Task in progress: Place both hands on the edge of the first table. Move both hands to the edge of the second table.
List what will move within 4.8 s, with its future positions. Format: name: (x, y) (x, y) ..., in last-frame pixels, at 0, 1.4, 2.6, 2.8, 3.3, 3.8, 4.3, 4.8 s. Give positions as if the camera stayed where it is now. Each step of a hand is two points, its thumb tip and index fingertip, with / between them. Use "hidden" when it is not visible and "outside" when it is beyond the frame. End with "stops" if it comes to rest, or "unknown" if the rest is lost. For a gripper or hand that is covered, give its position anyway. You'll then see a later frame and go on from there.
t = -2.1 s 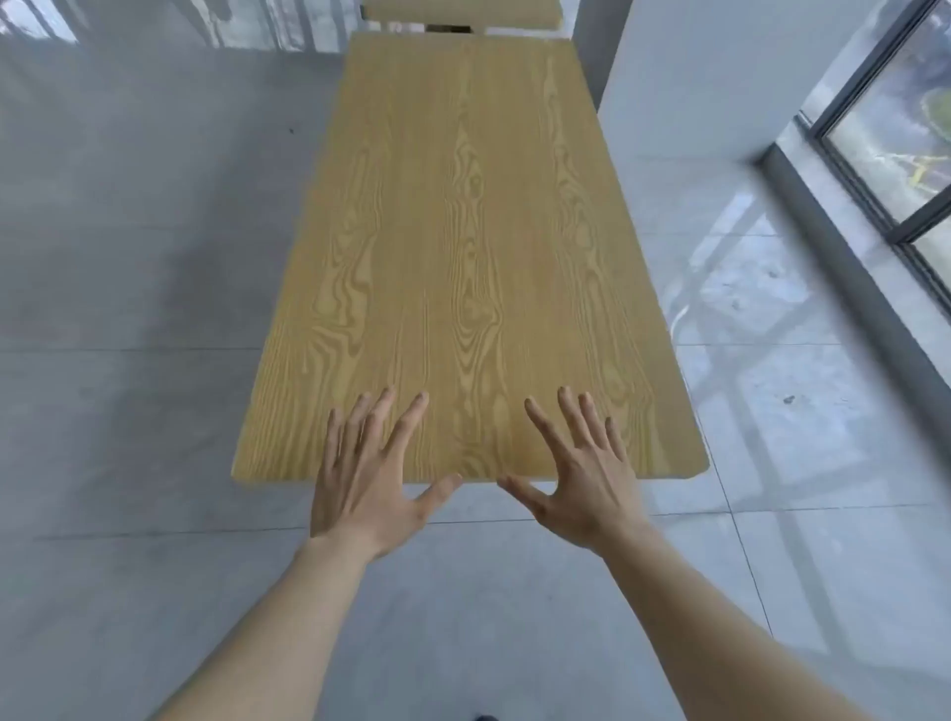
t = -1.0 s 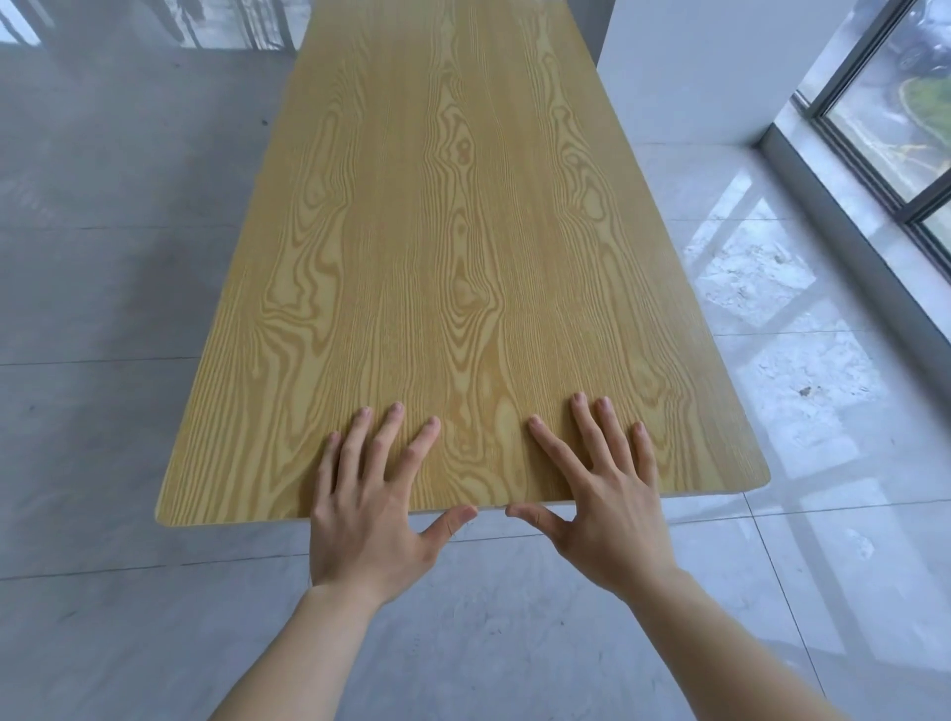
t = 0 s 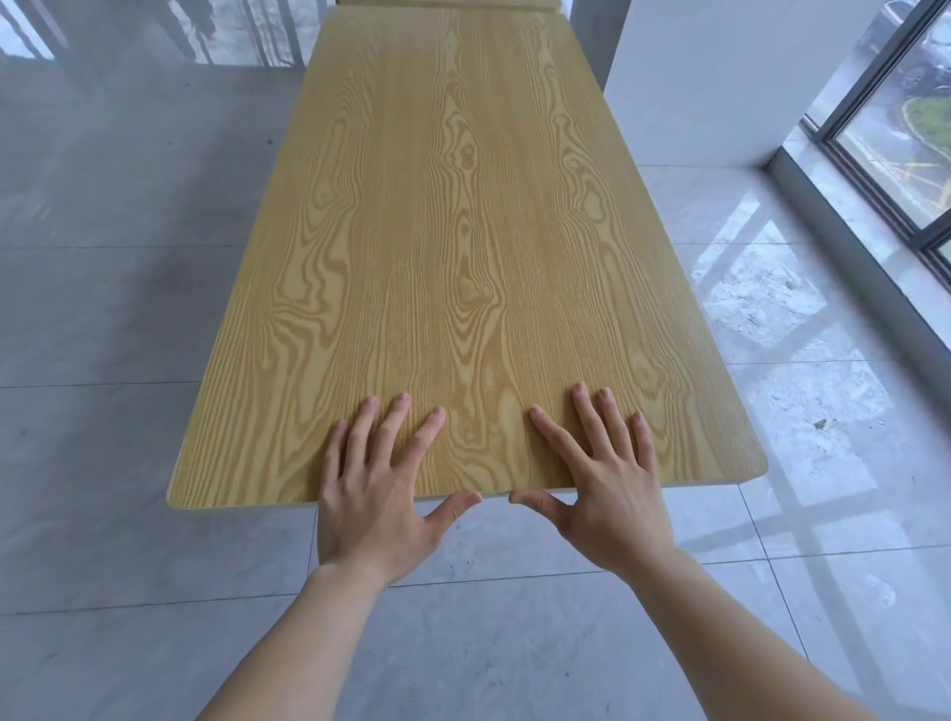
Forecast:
wood-grain rectangular table: (468, 202) (485, 169) stops
left hand: (476, 488)/(434, 408) (469, 433)/(425, 345) outside outside outside outside outside outside
right hand: (514, 489)/(540, 408) (499, 430)/(531, 353) outside outside outside outside outside outside

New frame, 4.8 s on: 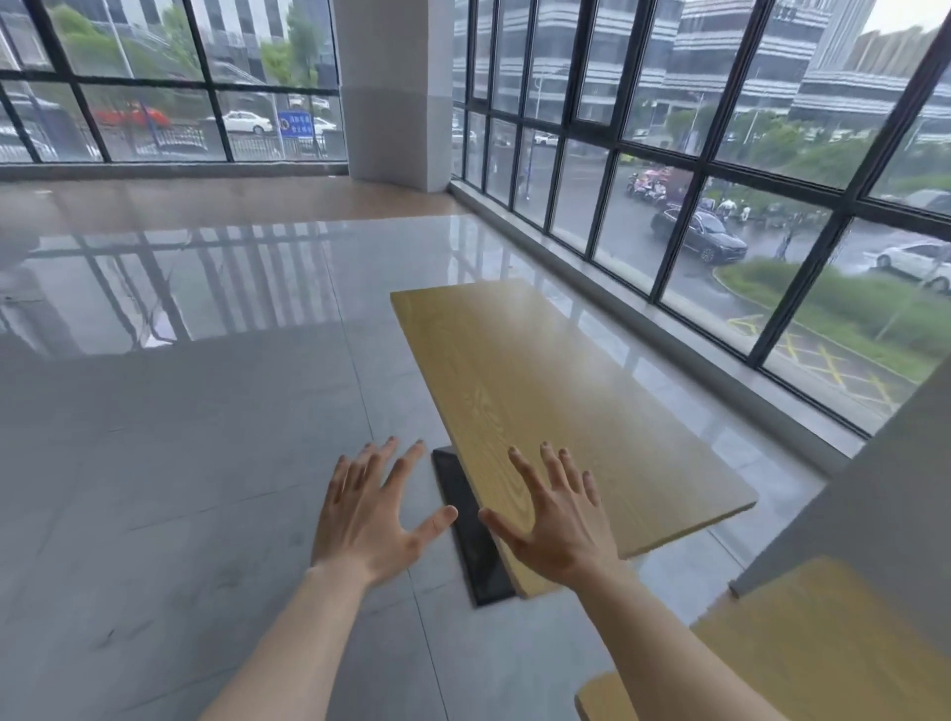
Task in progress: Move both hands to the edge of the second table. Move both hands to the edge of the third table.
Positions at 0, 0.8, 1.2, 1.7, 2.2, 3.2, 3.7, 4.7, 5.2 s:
wood-grain rectangular table: (542, 401) (542, 401) (542, 401) (542, 401) (542, 401) (542, 401) (542, 401) (524, 385) (530, 387)
left hand: (452, 501)/(417, 432) (387, 243)/(377, 222) (375, 218)/(374, 204) (414, 201)/(424, 191) (465, 207)/(487, 204) (458, 244)/(476, 253) (454, 274)/(467, 282) (456, 286)/(471, 295) (459, 293)/(475, 302)
right hand: (482, 504)/(515, 439) (395, 248)/(420, 235) (386, 222)/(409, 215) (426, 210)/(449, 208) (472, 224)/(493, 228) (450, 255)/(447, 262) (446, 275)/(443, 289) (445, 290)/(443, 300) (449, 298)/(446, 309)

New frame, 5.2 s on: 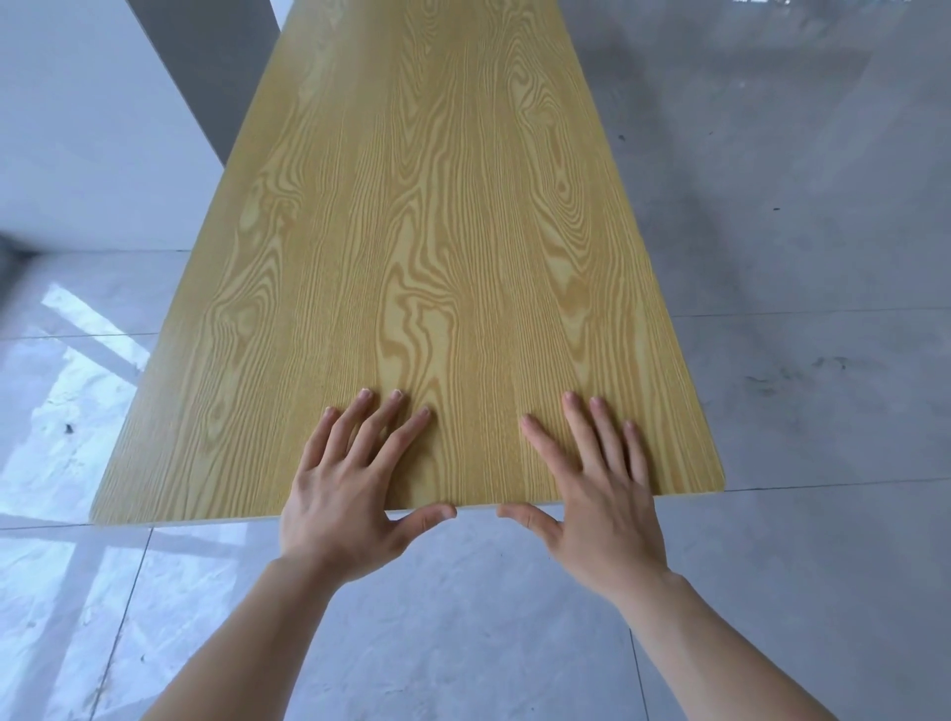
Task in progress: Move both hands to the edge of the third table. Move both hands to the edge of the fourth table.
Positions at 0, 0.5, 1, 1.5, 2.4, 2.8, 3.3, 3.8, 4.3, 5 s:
wood-grain rectangular table: (421, 196) (422, 181) (419, 183) (427, 122) stops
left hand: (454, 505)/(422, 409) (453, 468)/(422, 379) (445, 465)/(417, 376) (450, 458)/(421, 366) outside outside outside outside outside outside
right hand: (505, 499)/(532, 417) (501, 462)/(530, 388) (494, 459)/(522, 384) (495, 459)/(525, 377) outside outside outside outside outside outside

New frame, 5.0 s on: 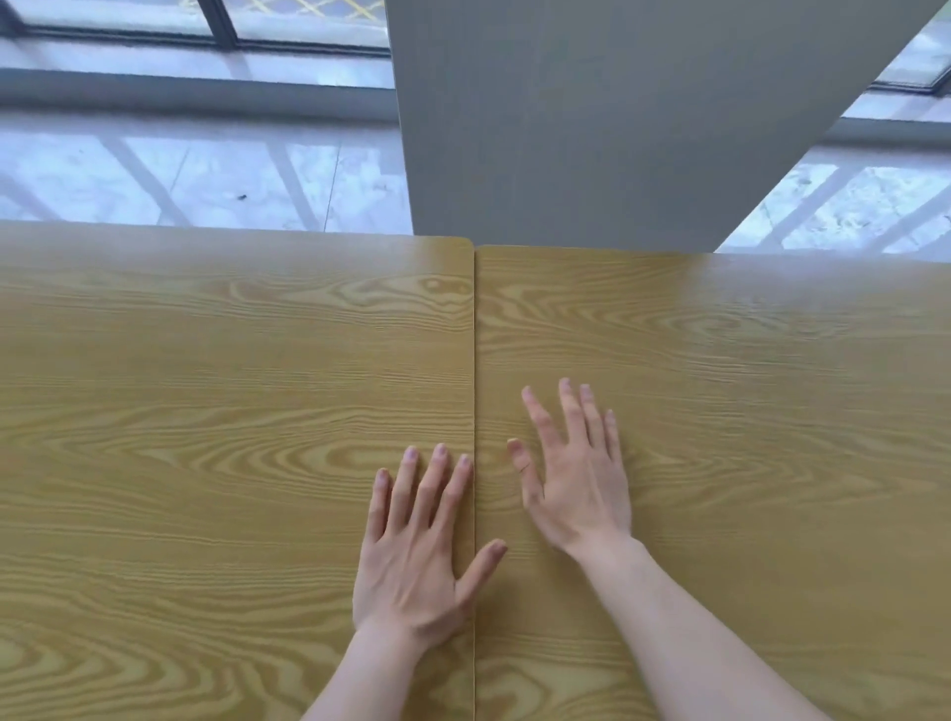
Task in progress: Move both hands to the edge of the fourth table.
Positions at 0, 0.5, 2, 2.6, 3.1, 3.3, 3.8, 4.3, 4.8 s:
wood-grain rectangular table: (104, 483) (104, 483) (195, 363) (188, 369) (185, 360) (179, 360) (142, 416) stops
left hand: (499, 540)/(463, 461) (503, 543)/(464, 466) (357, 248)/(350, 229) (360, 253)/(348, 230) (357, 245)/(347, 227) (355, 245)/(346, 223) (340, 277)/(337, 246) (283, 430)/(277, 359) outside/(233, 651)
right hand: (518, 436)/(531, 387) (523, 374)/(535, 331) (373, 251)/(407, 226) (374, 256)/(406, 230) (372, 248)/(405, 219) (372, 249)/(403, 218) (374, 277)/(398, 238) (367, 421)/(400, 353) outside/(343, 633)

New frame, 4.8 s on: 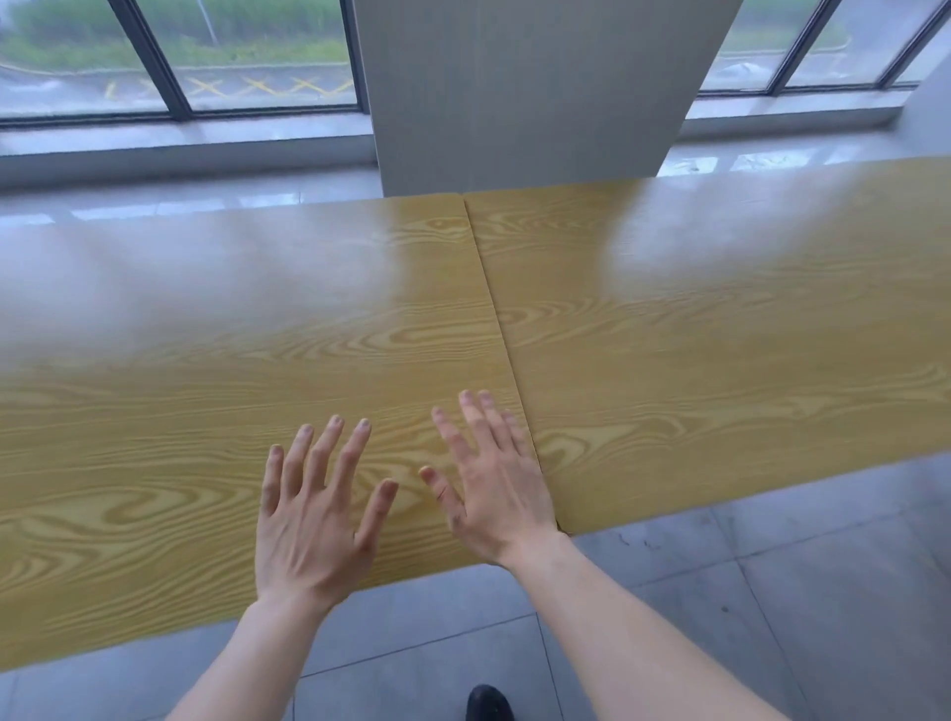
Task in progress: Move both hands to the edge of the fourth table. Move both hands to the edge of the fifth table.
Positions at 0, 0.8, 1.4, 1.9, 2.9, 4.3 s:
left hand: (387, 482)/(364, 430) (385, 529)/(360, 474) (375, 506)/(346, 430) (536, 509)/(474, 343) outside outside
right hand: (426, 462)/(440, 404) (426, 503)/(434, 453) (432, 490)/(458, 415) (680, 505)/(720, 365) outside outside

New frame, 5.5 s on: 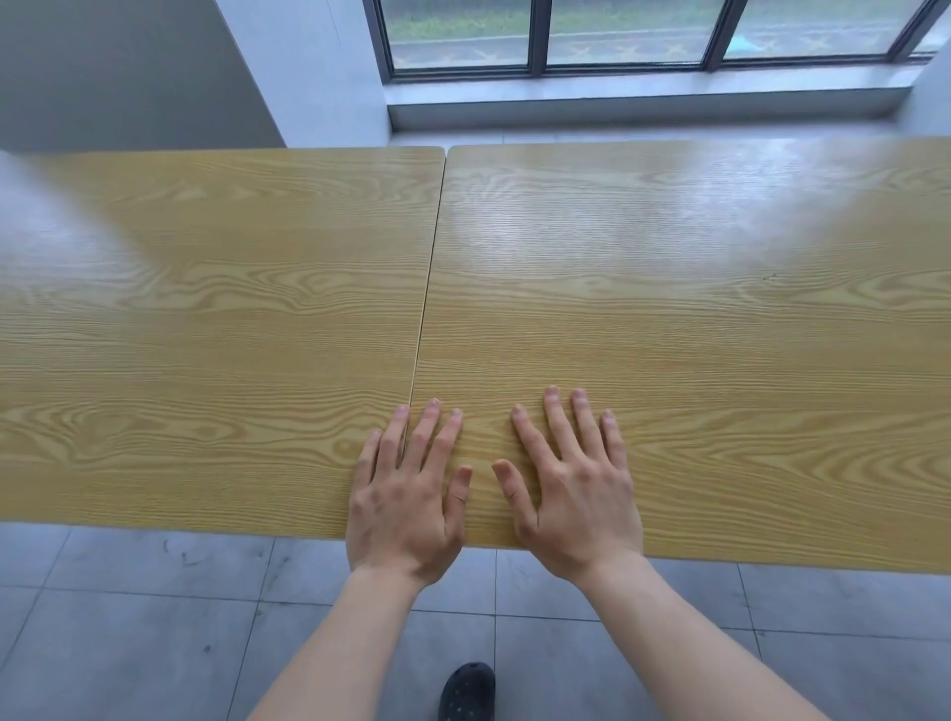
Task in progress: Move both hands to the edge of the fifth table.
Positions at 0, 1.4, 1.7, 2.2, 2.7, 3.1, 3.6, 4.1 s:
wood-grain rectangular table: (788, 327) (801, 316) (799, 372) (799, 372) (799, 372) (675, 178) (662, 165) (680, 183)
left hand: (461, 464)/(452, 418) (475, 468)/(454, 422) (429, 314)/(413, 281) (451, 110)/(432, 93) (501, 131)/(490, 111) (517, 136)/(510, 134) (512, 128)/(496, 148) (512, 124)/(491, 144)
right hand: (500, 458)/(521, 411) (500, 468)/(523, 422) (503, 320)/(529, 294) (531, 112)/(551, 108) (524, 117)/(543, 110) (536, 125)/(544, 160) (527, 117)/(543, 161) (524, 122)/(543, 172)

